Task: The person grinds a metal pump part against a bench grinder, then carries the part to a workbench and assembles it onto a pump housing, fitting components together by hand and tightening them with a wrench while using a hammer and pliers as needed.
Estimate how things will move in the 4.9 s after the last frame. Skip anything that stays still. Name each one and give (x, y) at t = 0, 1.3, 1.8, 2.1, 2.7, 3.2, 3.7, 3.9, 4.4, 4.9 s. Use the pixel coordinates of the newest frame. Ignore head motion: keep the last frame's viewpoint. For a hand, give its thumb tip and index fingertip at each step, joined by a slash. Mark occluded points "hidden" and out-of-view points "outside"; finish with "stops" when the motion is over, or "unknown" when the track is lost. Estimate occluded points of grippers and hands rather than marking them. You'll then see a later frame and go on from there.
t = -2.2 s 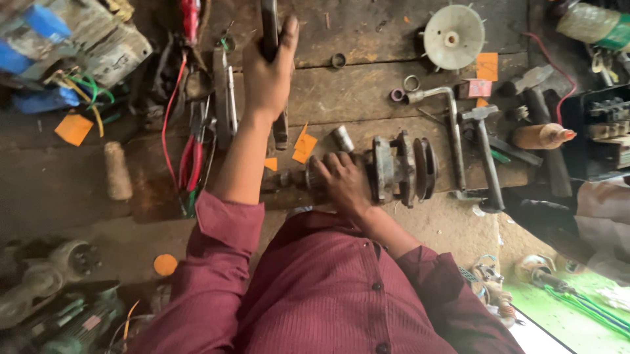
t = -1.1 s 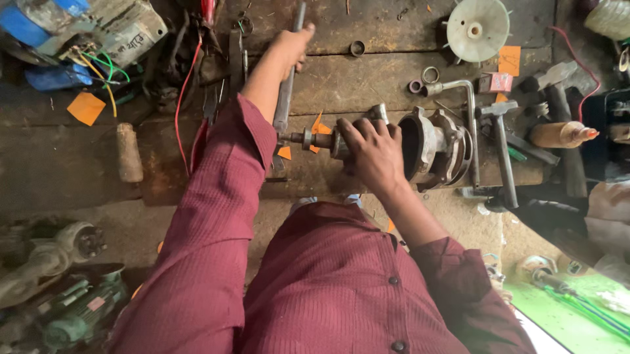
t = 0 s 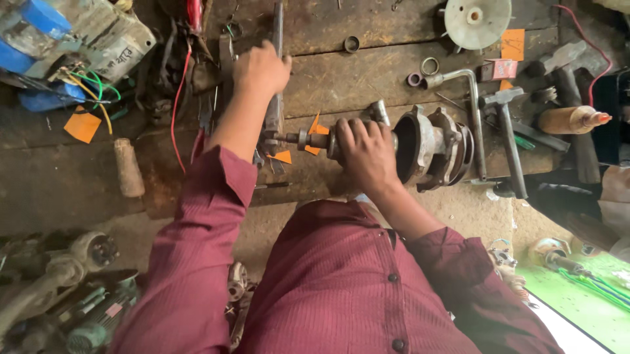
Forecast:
pump rotor and impeller assembly: (404, 148) (388, 146) (388, 144) (385, 145) (385, 144) (386, 145) (390, 147) (392, 149) (387, 157) (395, 158)
L-shaped socket wrench: (475, 106) (465, 99) (484, 105) (496, 157) (456, 171) (443, 172) (451, 177) (457, 180) (457, 197) (469, 209)
left hand: (291, 55)/(264, 45) (356, 157)/(380, 122) (353, 154)/(378, 121) (355, 158)/(375, 124) (357, 157)/(374, 122) (354, 161)/(375, 122) (370, 161)/(381, 129) (372, 162)/(383, 131) (369, 160)/(379, 142) (379, 153)/(384, 145)
right hand: (344, 149)/(342, 117) (474, 137)/(478, 130) (485, 153)/(484, 137) (499, 195)/(497, 172) (449, 196)/(462, 177) (436, 194)/(444, 174) (441, 204)/(437, 196) (435, 203)/(433, 197) (438, 224)/(451, 216) (446, 246)/(465, 235)

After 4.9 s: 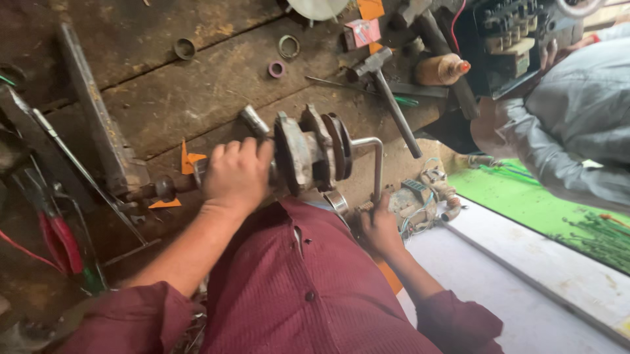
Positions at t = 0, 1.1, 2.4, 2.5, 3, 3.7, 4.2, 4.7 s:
L-shaped socket wrench: (378, 167) (403, 142) (367, 133) (367, 132) (363, 143) (372, 156) (365, 154) (376, 154)
left hand: (262, 160)/(264, 150) (259, 157)/(265, 130) (256, 159)/(253, 136) (261, 165)/(252, 138) (270, 186)/(258, 143) (268, 173)/(264, 139) (267, 174)/(263, 146) (270, 171)/(263, 147)
right hand: (365, 211)/(379, 195) (390, 178)/(386, 167) (368, 168)/(363, 153) (365, 168)/(363, 153) (354, 178)/(354, 159) (363, 190)/(362, 170) (350, 183)/(354, 166) (356, 192)/(370, 172)

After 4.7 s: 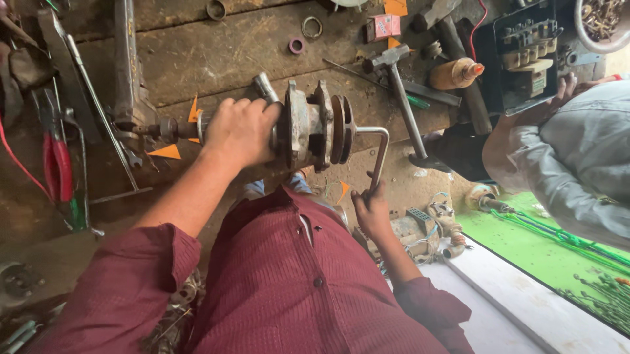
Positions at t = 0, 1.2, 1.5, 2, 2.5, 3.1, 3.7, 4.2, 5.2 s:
L-shaped socket wrench: (381, 155) (392, 165) (396, 164) (405, 167) (428, 196) (398, 129) (376, 87) (383, 92) (373, 88)
dark metal sleeve ring: (216, 10) (216, 10) (216, 10) (216, 10) (216, 10) outside (257, 75) (249, 153) (249, 153)
left hand: (271, 143)/(269, 118) (276, 129)/(275, 124) (278, 127)/(278, 125) (280, 126)/(280, 127) (287, 143)/(289, 124) (230, 12)/outside (300, 87)/(287, 77) (369, 128)/(362, 121) (180, 197)/(171, 194)
right hand: (355, 191)/(372, 174) (384, 188)/(373, 206) (390, 191)/(378, 209) (400, 197)/(388, 217) (418, 219)/(409, 238) (384, 168)/(386, 172) (386, 123)/(395, 102) (388, 143)/(395, 112) (349, 133)/(351, 118)

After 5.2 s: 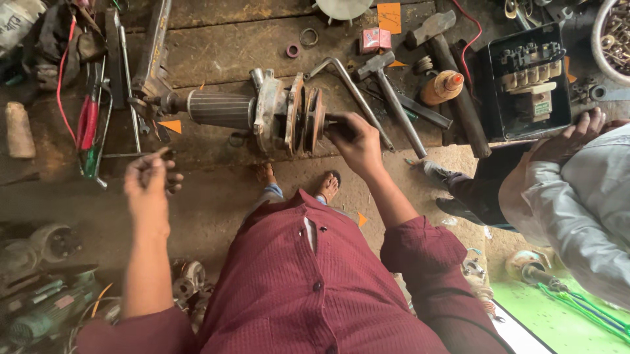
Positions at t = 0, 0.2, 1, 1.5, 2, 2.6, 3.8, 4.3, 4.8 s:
pump rotor and impeller assembly: (258, 113) (258, 113) (262, 110) (258, 113) (258, 111) (254, 113) (277, 119) (271, 121) (270, 120)
L-shaped socket wrench: (354, 93) (354, 93) (355, 90) (367, 153) (357, 151) (357, 158) (368, 167) (362, 172) (362, 178)
left hand: (159, 159)/(154, 156) (215, 144)/(202, 133) (331, 115)/(329, 108) (326, 116)/(323, 111) (329, 123)/(330, 110) (289, 108)/(296, 79) (251, 133)/(251, 100) (249, 139)/(251, 101) (247, 137)/(251, 97)
right hand: (328, 133)/(330, 118) (332, 132)/(334, 118) (360, 108)/(371, 101) (363, 169)/(372, 150) (348, 168)/(362, 145) (346, 178)/(364, 154) (347, 215)/(364, 193) (331, 211)/(352, 202) (328, 212)/(354, 205)

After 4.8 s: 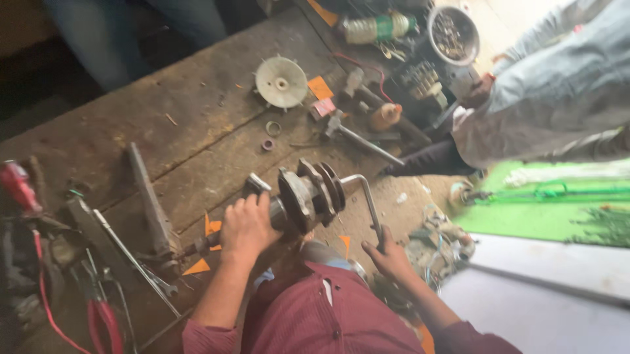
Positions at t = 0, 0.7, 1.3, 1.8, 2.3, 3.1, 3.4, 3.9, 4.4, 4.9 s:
L-shaped socket wrench: (372, 204) (372, 204) (372, 204) (370, 205) (369, 205) (369, 207) (367, 207) (365, 203) (354, 192) (358, 202)
left hand: (278, 229)/(265, 196) (278, 229)/(264, 194) (278, 231)/(264, 199) (277, 232)/(264, 197) (277, 232)/(263, 195) (278, 234)/(264, 198) (277, 234)/(264, 197) (302, 251)/(289, 227) (374, 238)/(367, 239) (368, 233)/(367, 242)
right hand: (363, 244)/(374, 227) (368, 245)/(376, 225) (363, 246)/(372, 228) (362, 246)/(373, 228) (362, 248)/(373, 229) (362, 250)/(374, 229) (360, 251)/(374, 230) (367, 238)/(365, 242) (363, 213)/(358, 219) (331, 185)/(325, 173)

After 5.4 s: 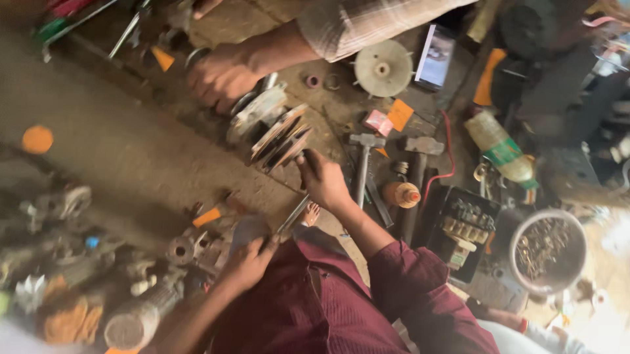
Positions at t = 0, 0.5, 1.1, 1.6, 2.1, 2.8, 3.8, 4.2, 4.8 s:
L-shaped socket wrench: (298, 208) (293, 209) (289, 213) (288, 215) (281, 214) (280, 214) (272, 212) (284, 196) (269, 212)
left hand: (275, 238)/(266, 244) (268, 235)/(252, 250) (266, 238)/(260, 256) (265, 243)/(260, 254) (255, 259)/(254, 247) (250, 257)/(251, 251) (238, 245)/(231, 264) (258, 224)/(242, 240) (222, 232)/(216, 213)
right hand: (299, 161)/(303, 158) (297, 155)/(295, 157) (290, 163)/(293, 165) (290, 162)/(292, 165) (283, 157)/(285, 159) (282, 156)/(282, 158) (280, 151)/(279, 155) (288, 145)/(286, 148) (300, 172)/(294, 168)

